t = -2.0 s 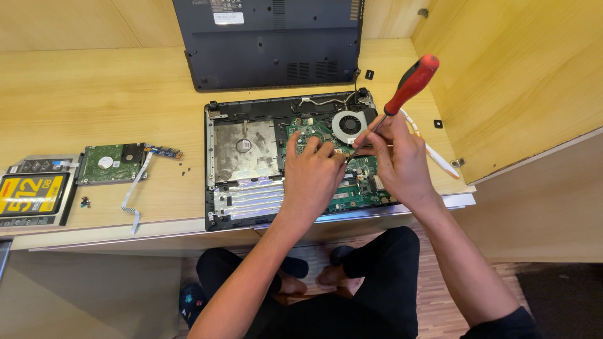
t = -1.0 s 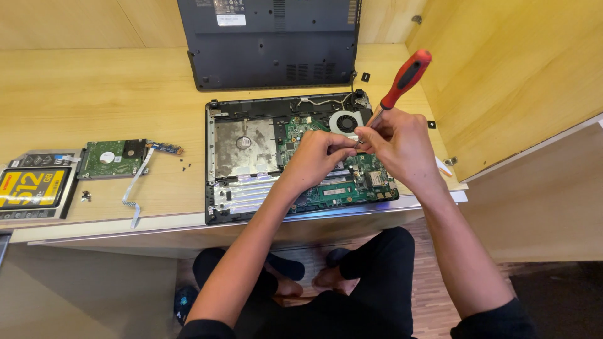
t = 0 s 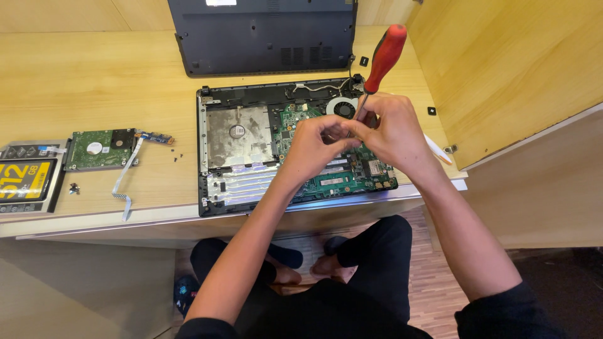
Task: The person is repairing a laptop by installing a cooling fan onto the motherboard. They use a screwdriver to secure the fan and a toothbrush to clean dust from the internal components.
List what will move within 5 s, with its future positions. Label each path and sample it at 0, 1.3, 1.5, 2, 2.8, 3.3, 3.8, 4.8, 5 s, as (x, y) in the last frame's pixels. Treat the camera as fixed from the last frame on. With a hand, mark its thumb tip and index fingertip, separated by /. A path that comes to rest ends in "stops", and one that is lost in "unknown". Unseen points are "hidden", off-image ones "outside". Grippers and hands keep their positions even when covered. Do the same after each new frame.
red-handled screwdriver: (372, 86) (365, 86) (379, 96) (379, 89) (344, 95) (344, 93) (334, 99) (340, 109) (350, 109)
left hand: (361, 145)/(355, 134) (354, 141)/(358, 139) (356, 143)/(368, 142) (353, 139)/(361, 134) (323, 141)/(332, 135) (321, 141)/(330, 134) (321, 145)/(328, 141) (329, 149)/(326, 145) (328, 149)/(331, 147)
right hand: (343, 125)/(354, 125) (339, 122)/(355, 121) (352, 129)/(349, 126) (346, 117)/(352, 117) (325, 120)/(322, 121) (322, 123)/(323, 124) (315, 133)/(311, 131) (311, 126)/(334, 136) (329, 137)/(320, 130)

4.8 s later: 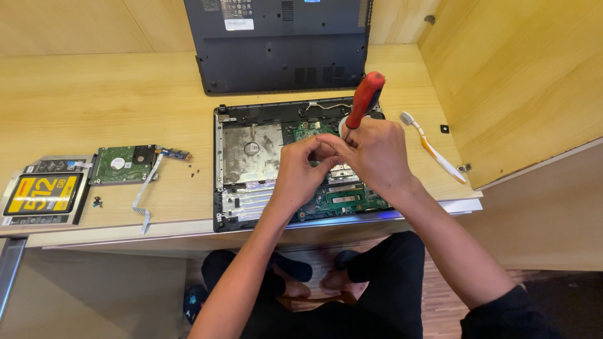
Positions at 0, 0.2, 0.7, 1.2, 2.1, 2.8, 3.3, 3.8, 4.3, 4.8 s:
red-handled screwdriver: (353, 121) (363, 120) (347, 116) (329, 108) (389, 104) (375, 80) (356, 85) (354, 84) (343, 82) (346, 89)
left hand: (341, 159)/(339, 155) (341, 158)/(344, 157) (344, 159)/(341, 155) (338, 157)/(335, 160) (349, 157)/(368, 152) (345, 138)/(355, 127) (343, 138)/(349, 129) stops
right hand: (325, 136)/(347, 146) (342, 147)/(333, 140) (331, 143)/(331, 139) (325, 143)/(327, 143) (366, 134)/(362, 137) (354, 113)/(350, 115) (343, 117)/(340, 117) (342, 120)/(339, 119) (335, 121)/(335, 122) (339, 129)/(341, 129)

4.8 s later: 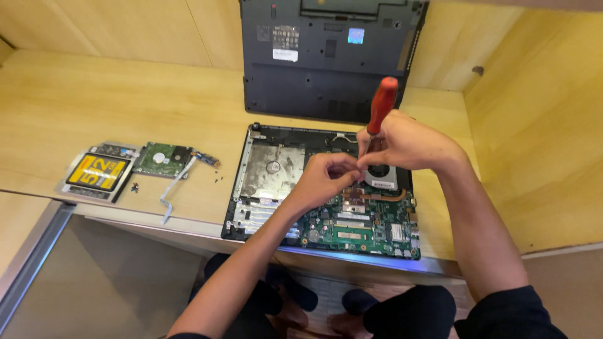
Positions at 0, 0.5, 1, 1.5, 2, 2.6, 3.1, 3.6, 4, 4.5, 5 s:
red-handled screwdriver: (374, 126) (377, 125) (372, 131) (385, 130) (384, 132) (387, 137) (385, 133) (403, 131) (395, 134) stops
left hand: (360, 175)/(369, 167) (363, 175)/(370, 168) (363, 180)/(367, 174) (362, 176)/(369, 173) (365, 184)/(367, 175) (358, 177)/(368, 174) (365, 189)/(369, 180) (361, 184)/(366, 177) (360, 185)/(367, 175) (366, 186)/(367, 182) (365, 186)/(369, 184)

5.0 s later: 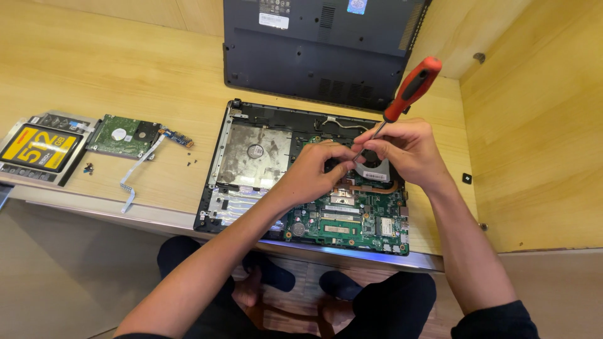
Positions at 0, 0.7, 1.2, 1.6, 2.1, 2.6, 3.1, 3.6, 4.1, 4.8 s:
red-handled screwdriver: (392, 114) (392, 118) (405, 124) (399, 126) (399, 123) (393, 132) (401, 127) (375, 129) (388, 142) (382, 147)
left hand: (356, 165)/(361, 163) (357, 162)/(364, 163) (369, 184)/(380, 178) (365, 180)/(376, 174) (366, 181)/(373, 175) (368, 186)/(368, 180) (364, 183)/(372, 180) (364, 186)/(363, 181) (363, 190)/(361, 184) (365, 193)/(367, 189)
right hand: (363, 143)/(360, 141) (354, 149)/(359, 147) (370, 156)/(367, 162) (364, 155)/(363, 160) (364, 154)/(361, 159) (363, 166)/(367, 158) (369, 163)/(364, 163) (358, 168)/(349, 172) (362, 171)/(359, 163) (359, 181)/(358, 188)

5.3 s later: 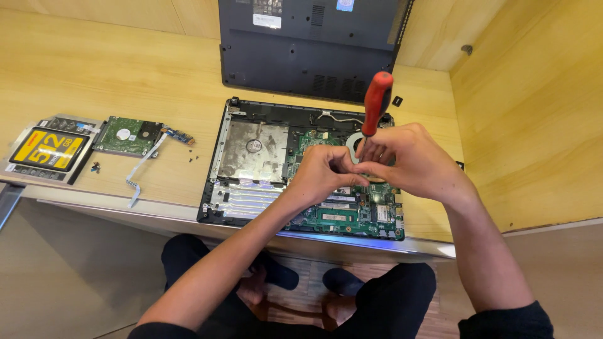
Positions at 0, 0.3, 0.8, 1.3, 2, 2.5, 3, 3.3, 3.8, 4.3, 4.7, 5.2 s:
red-handled screwdriver: (369, 128) (355, 125) (356, 136) (384, 133) (363, 131) (386, 123) (360, 133) (349, 130) (352, 130) (365, 134) (360, 142) (366, 134)
left hand: (369, 186)/(359, 177) (366, 186)/(366, 174) (364, 187)/(353, 180) (362, 183)/(366, 173) (358, 189)/(348, 175) (360, 184)/(363, 172) (340, 179)/(343, 168) (338, 180)/(340, 171) (338, 180)/(339, 172) (340, 183)/(338, 176) (340, 183)/(336, 176) (331, 179)/(336, 176)
right hand: (358, 171)/(360, 163) (349, 165)/(359, 165) (351, 172)/(351, 176) (360, 165)/(354, 169) (352, 168)/(353, 165) (358, 168)/(356, 169) (341, 165)/(333, 157) (335, 167)/(327, 158) (335, 167)/(331, 163) (335, 169)/(331, 168) (328, 172)/(318, 168) (331, 170)/(322, 170)

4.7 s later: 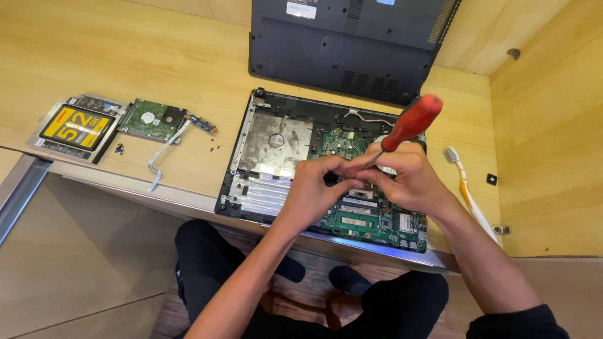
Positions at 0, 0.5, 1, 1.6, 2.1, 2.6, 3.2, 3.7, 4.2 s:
red-handled screwdriver: (390, 143) (396, 135) (390, 140) (390, 128) (385, 135) (365, 128) (378, 120) (390, 134) (419, 93)
left hand: (362, 184)/(359, 177) (353, 180)/(359, 177) (354, 181)/(358, 177) (362, 176)/(366, 171) (367, 178)/(371, 172) (359, 180)/(363, 180) (361, 180)/(358, 172) (357, 188)/(352, 178) (372, 166)/(378, 158)
right hand: (352, 172)/(341, 168) (354, 170)/(346, 170) (364, 162)/(366, 175) (363, 160)/(367, 155) (361, 167)/(358, 162) (348, 165)/(337, 159) (353, 161)/(346, 161) (350, 169)/(344, 170) (384, 135)/(378, 138)

